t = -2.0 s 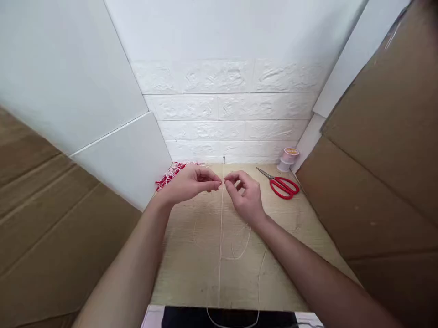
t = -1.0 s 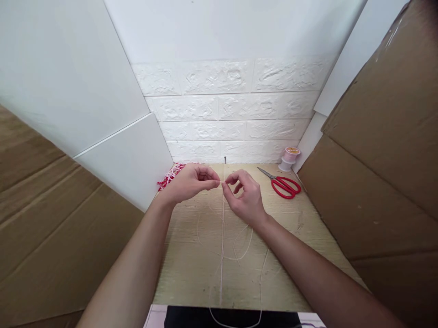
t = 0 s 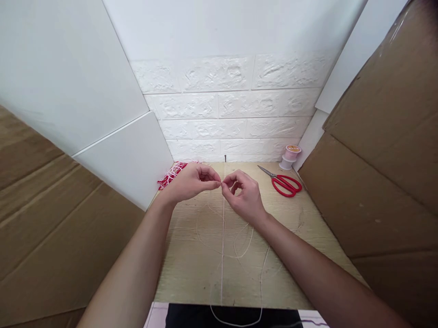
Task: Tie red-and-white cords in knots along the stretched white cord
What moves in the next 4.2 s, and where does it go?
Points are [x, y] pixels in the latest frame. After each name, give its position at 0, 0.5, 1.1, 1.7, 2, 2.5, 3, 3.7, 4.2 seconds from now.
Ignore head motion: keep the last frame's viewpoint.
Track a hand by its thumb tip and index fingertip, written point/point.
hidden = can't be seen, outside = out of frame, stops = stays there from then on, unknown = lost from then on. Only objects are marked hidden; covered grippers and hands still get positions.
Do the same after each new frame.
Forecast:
left hand: [221, 186]/[220, 187] [219, 183]/[217, 184] [218, 189]/[219, 189] [218, 192]/[219, 192] [218, 192]/[218, 192] [217, 193]/[218, 192] [222, 188]/[220, 188] [219, 191]/[220, 191] [216, 192]/[219, 194]
right hand: [224, 185]/[226, 186] [224, 186]/[224, 186] [223, 191]/[223, 190] [223, 192]/[223, 191] [223, 193]/[223, 192] [223, 193]/[223, 192] [222, 188]/[223, 190] [221, 192]/[223, 193] [221, 194]/[224, 194]

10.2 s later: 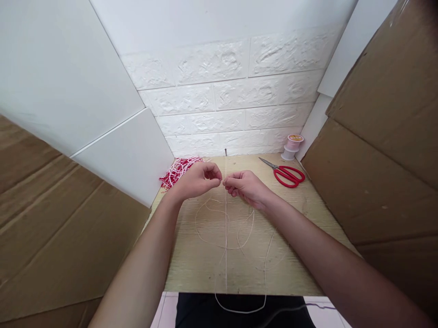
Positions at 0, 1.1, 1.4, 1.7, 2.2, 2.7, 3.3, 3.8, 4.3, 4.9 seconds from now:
left hand: [218, 182]/[221, 183] [214, 165]/[213, 165] [203, 157]/[200, 156] [218, 177]/[218, 166] [202, 147]/[199, 160] [158, 137]/[185, 136] [176, 147]/[182, 131] [220, 180]/[226, 161] [203, 153]/[204, 169] [195, 149]/[200, 152]
right hand: [224, 184]/[227, 187] [224, 184]/[228, 186] [224, 183]/[228, 186] [225, 183]/[228, 186] [225, 184]/[228, 188] [227, 183]/[229, 186] [231, 176]/[233, 179] [230, 175]/[231, 176] [233, 174]/[233, 175] [241, 167]/[241, 169]

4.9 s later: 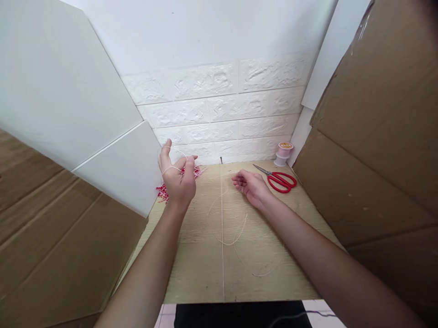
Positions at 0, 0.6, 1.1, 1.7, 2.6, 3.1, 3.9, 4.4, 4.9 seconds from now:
left hand: [192, 160]/[197, 161] [179, 151]/[189, 161] [166, 153]/[180, 164] [197, 171]/[187, 184] [228, 186]/[229, 179] [186, 170]/[186, 177] [202, 164]/[201, 172] [208, 180]/[193, 192] [207, 167]/[205, 175]
right hand: [237, 174]/[237, 176] [236, 171]/[239, 175] [233, 179]/[232, 173] [236, 178]/[235, 172] [231, 183]/[229, 177] [233, 181]/[231, 176] [228, 183]/[228, 179] stops

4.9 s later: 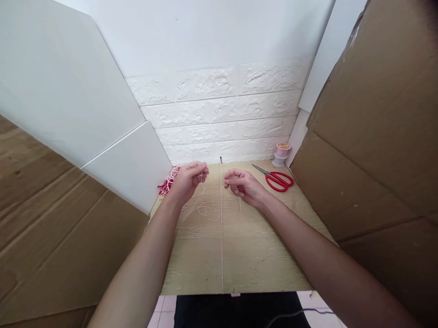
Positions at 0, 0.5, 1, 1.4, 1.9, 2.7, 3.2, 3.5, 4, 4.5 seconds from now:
left hand: [207, 165]/[205, 174] [174, 153]/[171, 173] [227, 183]/[224, 189] [227, 189]/[224, 192] [191, 160]/[192, 167] [222, 187]/[222, 190] [208, 188]/[211, 190] [215, 188]/[219, 189] [217, 188]/[221, 188] [213, 184]/[213, 185]
right hand: [226, 183]/[226, 179] [228, 183]/[228, 180] [226, 184]/[226, 180] [226, 185]/[225, 181] [227, 184]/[226, 180] [224, 186]/[227, 178] [233, 186]/[229, 184] [228, 189]/[226, 183] [228, 188]/[228, 191] [232, 181]/[233, 186]

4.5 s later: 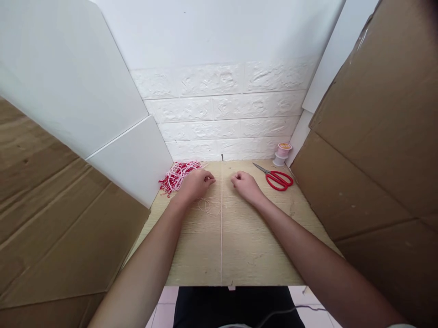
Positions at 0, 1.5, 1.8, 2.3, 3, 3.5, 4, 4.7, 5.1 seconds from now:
left hand: [214, 180]/[214, 182] [214, 185]/[216, 186] [211, 184]/[211, 185] [213, 184]/[214, 186] [213, 180]/[212, 182] [205, 179]/[205, 182] [211, 178]/[210, 181] [210, 181]/[211, 183] [208, 182]/[205, 184]
right hand: [233, 179]/[234, 183] [234, 171]/[235, 175] [243, 169]/[243, 171] [224, 180]/[226, 185] [229, 177]/[229, 179] [233, 180]/[231, 182] [231, 175]/[230, 176] [230, 181]/[230, 182] [235, 179]/[236, 180]

